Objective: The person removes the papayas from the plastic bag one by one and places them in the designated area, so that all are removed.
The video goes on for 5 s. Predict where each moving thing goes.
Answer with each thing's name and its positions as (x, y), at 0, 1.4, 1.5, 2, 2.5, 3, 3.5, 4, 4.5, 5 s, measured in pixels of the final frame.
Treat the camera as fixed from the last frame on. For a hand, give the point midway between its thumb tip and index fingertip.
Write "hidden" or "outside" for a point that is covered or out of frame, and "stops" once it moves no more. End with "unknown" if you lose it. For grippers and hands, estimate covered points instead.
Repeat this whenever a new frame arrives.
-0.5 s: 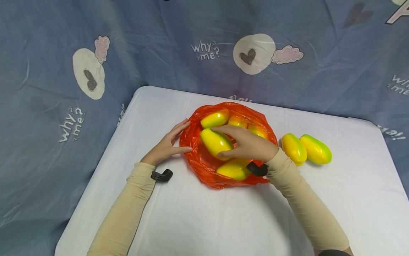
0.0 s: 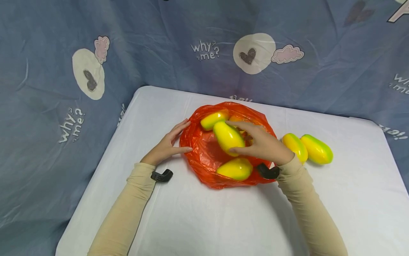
yellow-green papaya: (229, 139) (288, 129) (292, 130) (314, 130) (332, 131) (345, 134) (345, 139) (345, 146) (339, 151) (339, 151)
right hand: (221, 137) (283, 129) (286, 130) (310, 130) (327, 131) (341, 133) (341, 137) (337, 142) (331, 145) (331, 146)

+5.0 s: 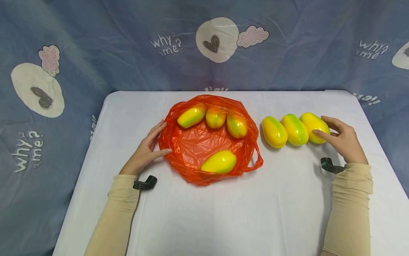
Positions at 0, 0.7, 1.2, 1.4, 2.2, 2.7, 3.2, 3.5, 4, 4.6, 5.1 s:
right hand: (310, 124) (314, 121) (316, 117) (314, 115) (285, 121) (255, 130) (236, 137) (225, 142) (214, 153) (207, 164) (208, 166)

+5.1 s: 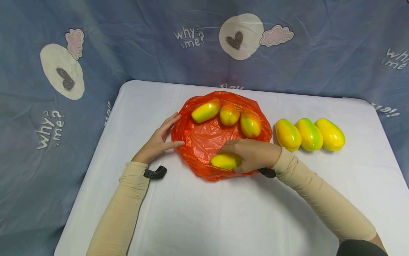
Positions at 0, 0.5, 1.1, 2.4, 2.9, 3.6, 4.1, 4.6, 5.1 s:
yellow-green papaya: (227, 161) (228, 161) (228, 157) (243, 137) (253, 130) (277, 123) (301, 120) (323, 116) (338, 119)
right hand: (219, 162) (221, 163) (222, 157) (239, 138) (248, 132) (273, 125) (298, 121) (319, 118) (335, 119)

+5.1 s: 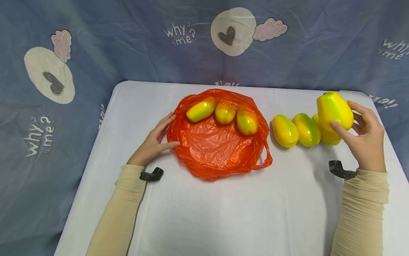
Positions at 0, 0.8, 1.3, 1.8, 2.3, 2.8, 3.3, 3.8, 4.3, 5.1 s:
yellow-green papaya: (335, 113) (354, 116) (360, 122) (354, 125) (351, 128) (350, 128) stops
right hand: (331, 113) (353, 117) (359, 122) (353, 124) (348, 125) (347, 126) (349, 127) (357, 123) (339, 112) (253, 121)

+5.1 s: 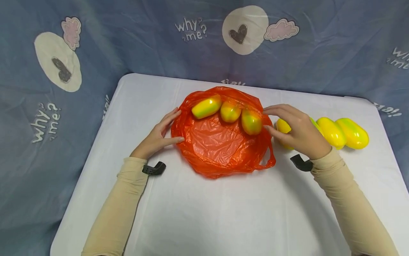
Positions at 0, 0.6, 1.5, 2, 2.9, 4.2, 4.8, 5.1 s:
yellow-green papaya: (206, 107) (206, 107) (204, 107) (204, 107) (202, 115) (204, 122) (208, 124) (212, 125)
right hand: (259, 122) (226, 124) (203, 115) (196, 109) (194, 116) (196, 124) (202, 126) (208, 127)

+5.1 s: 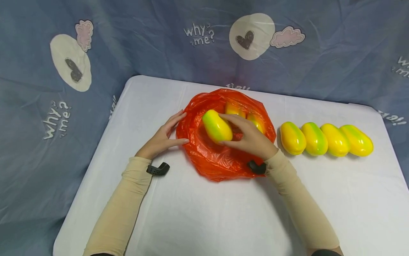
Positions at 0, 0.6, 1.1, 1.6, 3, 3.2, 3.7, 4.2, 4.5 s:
yellow-green papaya: (217, 127) (232, 121) (247, 127) (265, 136) (295, 168) (299, 171) stops
right hand: (213, 130) (229, 126) (245, 132) (263, 142) (293, 172) (296, 174) (300, 176) stops

